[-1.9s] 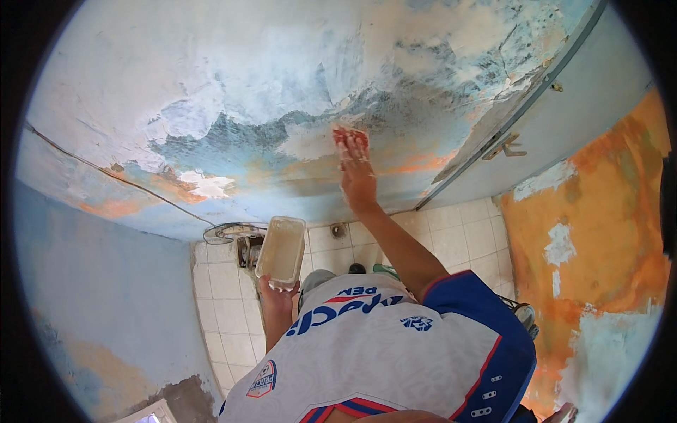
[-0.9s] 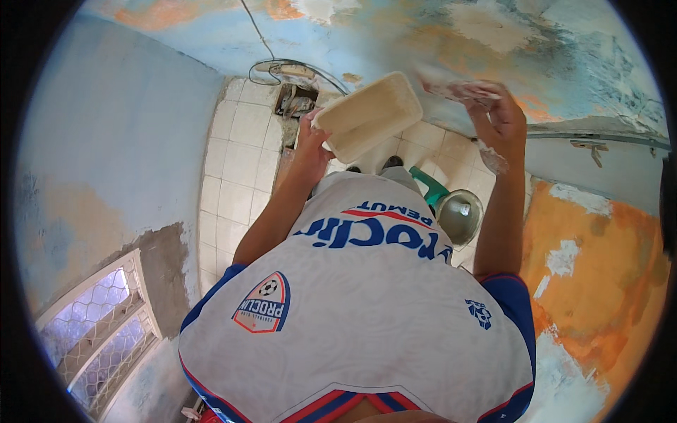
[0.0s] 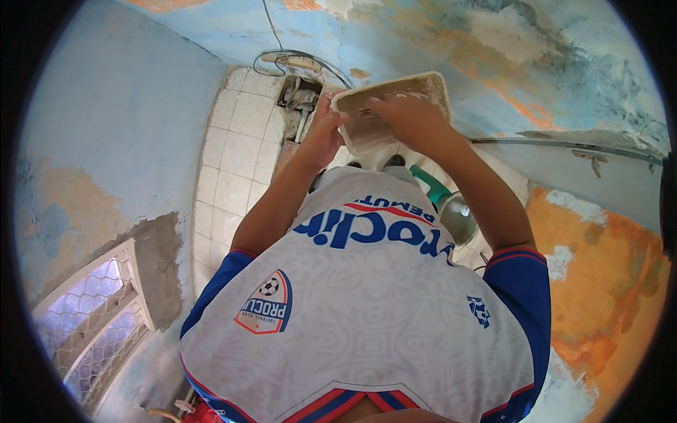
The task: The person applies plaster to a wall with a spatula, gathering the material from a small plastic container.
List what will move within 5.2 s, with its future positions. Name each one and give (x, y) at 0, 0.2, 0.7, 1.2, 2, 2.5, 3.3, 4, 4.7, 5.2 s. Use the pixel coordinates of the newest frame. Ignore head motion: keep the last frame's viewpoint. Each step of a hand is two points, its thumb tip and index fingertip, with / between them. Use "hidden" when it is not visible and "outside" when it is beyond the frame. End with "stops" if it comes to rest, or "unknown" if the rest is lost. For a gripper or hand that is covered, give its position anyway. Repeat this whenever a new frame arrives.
rectangular plastic plaster container: (389, 114) (392, 114) (397, 122) (401, 121) (394, 124) (407, 104) (496, 107) (494, 101) (488, 101) (478, 96)
red plaster-covered spatula: (386, 107) (385, 108) (379, 114) (378, 118) (401, 121) (477, 92) (594, 142) hidden hidden hidden
left hand: (344, 116)/(345, 94) (344, 117)/(348, 93) (351, 116)/(357, 94) (357, 111)/(360, 91) (354, 112)/(359, 97) (368, 97)/(371, 88) (474, 89)/(484, 94) (477, 89)/(480, 92) (472, 88)/(475, 93) (458, 88)/(462, 89)
right hand: (392, 119)/(371, 105) (386, 119)/(368, 108) (383, 125)/(366, 115) (386, 124)/(375, 114) (411, 115)/(399, 105) (502, 104)/(495, 80) (600, 155)/(603, 148) unknown

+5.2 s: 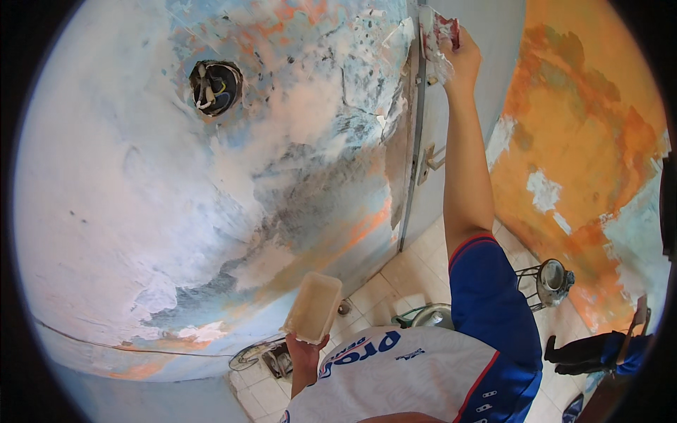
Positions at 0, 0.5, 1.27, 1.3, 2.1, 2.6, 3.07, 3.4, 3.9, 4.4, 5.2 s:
rectangular plastic plaster container: (313, 308) (320, 310) (315, 320) (315, 321) (315, 325) (311, 324) (314, 323) (312, 323) (311, 324) (316, 317) (314, 308)
red plaster-covered spatula: (439, 37) (430, 34) (451, 42) (451, 41) (413, 63) (410, 104) (398, 76) (414, 101) (436, 91) (430, 71) (326, 292)
left hand: (294, 330)/(303, 317) (299, 331)/(309, 320) (297, 343)/(305, 332) (297, 344)/(304, 333) (297, 348)/(304, 337) (293, 346)/(301, 335) (295, 345)/(303, 334) (293, 344)/(302, 335) (294, 347)/(301, 337) (299, 340)/(305, 330) (294, 335)/(290, 327)
right hand: (447, 42)/(446, 28) (435, 41)/(435, 29) (459, 42)/(460, 34) (458, 40)/(458, 33) (406, 82)/(413, 60) (404, 108)/(411, 86) (388, 99)/(397, 76) (407, 105)/(416, 79) (436, 101)/(438, 87) (436, 82)/(433, 72) (350, 293)/(335, 288)

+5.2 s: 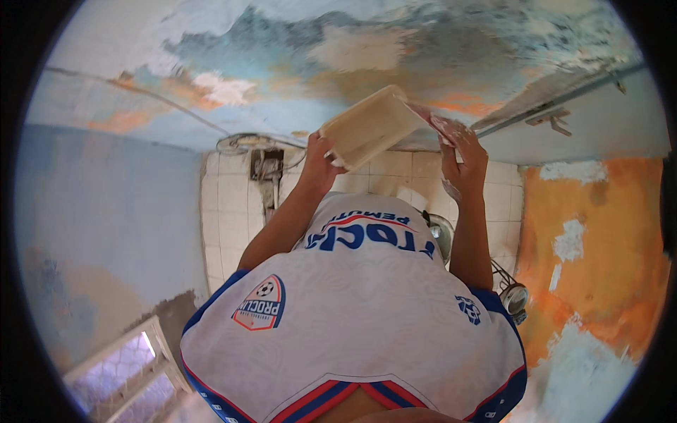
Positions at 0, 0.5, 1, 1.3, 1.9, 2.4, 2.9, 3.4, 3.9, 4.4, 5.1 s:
rectangular plastic plaster container: (370, 127) (332, 159) (297, 190) (292, 193) (299, 200) (306, 184) (363, 150) (377, 136) (362, 122) (372, 127) (365, 129)
red plaster-covered spatula: (426, 116) (333, 156) (288, 190) (276, 190) (285, 204) (329, 165) (493, 123) (615, 107) (620, 56) (629, 90) (630, 77)
left hand: (330, 139)/(327, 131) (288, 168)/(293, 146) (257, 199)/(260, 175) (250, 202)/(255, 177) (257, 204)/(264, 181) (265, 192)/(284, 174) (311, 159)/(335, 145) (334, 140)/(356, 133) (321, 131)/(341, 122) (332, 130)/(352, 125) (330, 138)/(346, 130)
right hand: (447, 138)/(441, 120) (344, 165)/(326, 152) (299, 191)/(286, 181) (291, 196)/(275, 184) (295, 206)/(281, 199) (345, 167)/(341, 147) (512, 156)/(521, 129) (609, 120)/(618, 115) (606, 54)/(623, 56) (621, 87)/(633, 87) (630, 86)/(638, 82)

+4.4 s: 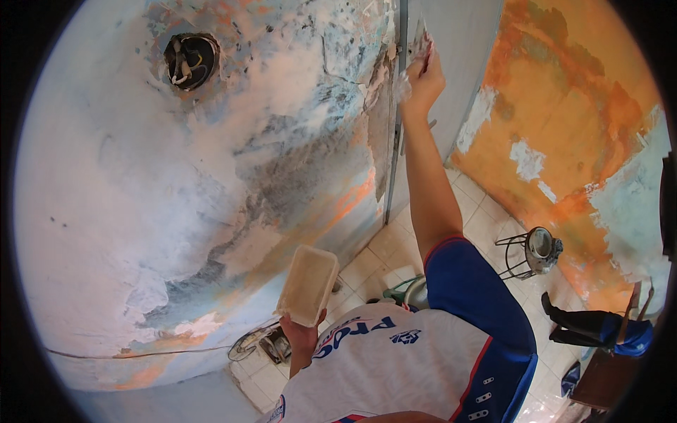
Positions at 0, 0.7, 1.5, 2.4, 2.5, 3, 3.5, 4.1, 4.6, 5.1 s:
red plaster-covered spatula: (422, 49) (413, 35) (371, 47) (408, 50) (404, 51) (393, 54) (386, 66) (410, 42) (394, 45) (407, 57)
right hand: (415, 58)/(422, 41) (420, 44)/(421, 28) (373, 72)/(377, 47) (404, 64)/(407, 41) (403, 55)/(406, 35) (399, 68)/(399, 46) (395, 74)/(396, 54) (416, 56)/(416, 38) (397, 64)/(397, 49) (413, 63)/(413, 48)

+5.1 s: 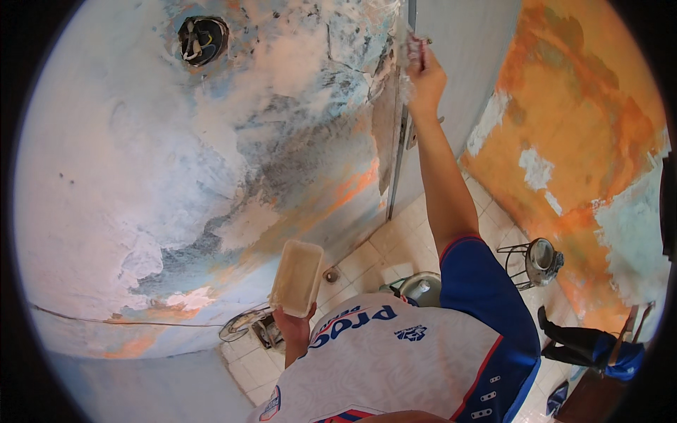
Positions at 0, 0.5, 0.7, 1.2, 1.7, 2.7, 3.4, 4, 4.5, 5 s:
red plaster-covered spatula: (413, 49) (439, 29) (414, 27) (420, 51) (414, 61) (424, 21) (423, 10) (415, 14) (397, 11) (388, 16)
right hand: (417, 55)/(418, 40) (436, 38)/(436, 24) (420, 39)/(420, 23) (425, 63)/(423, 53) (421, 70)/(419, 63) (432, 27)/(433, 23) (433, 20)/(433, 10) (415, 22)/(418, 4) (400, 20)/(400, 4) (399, 18)/(397, 4)

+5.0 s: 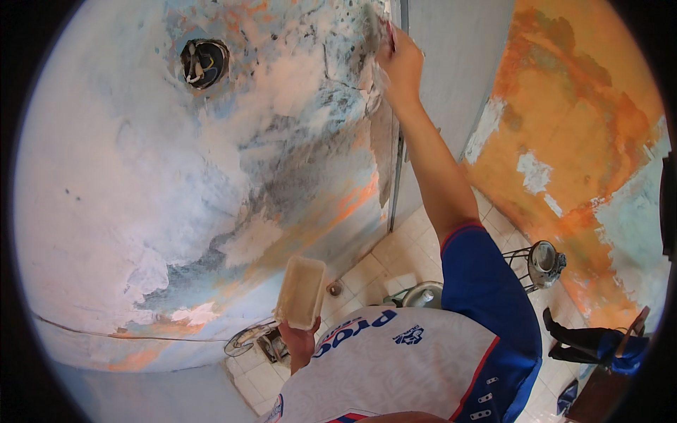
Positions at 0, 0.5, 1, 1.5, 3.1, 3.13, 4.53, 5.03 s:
rectangular plastic plaster container: (301, 293) (302, 293) (302, 296) (297, 302) (289, 341) (288, 345) (265, 385) (275, 387)
red plaster-covered spatula: (381, 34) (424, 28) (407, 46) (386, 103) (284, 209) (281, 231) (273, 365) (277, 382)
left hand: (285, 314)/(293, 303) (284, 317)/(292, 304) (287, 321)/(293, 308) (283, 325)/(291, 311) (278, 368)/(284, 352) (277, 370)/(283, 355) (260, 404)/(252, 397) (266, 399)/(258, 391)
right hand: (391, 36)/(389, 21) (420, 32)/(418, 15) (408, 54)/(406, 33) (390, 96)/(393, 77) (304, 222)/(301, 207) (298, 239)/(295, 223) (282, 360)/(266, 358) (276, 383)/(267, 377)

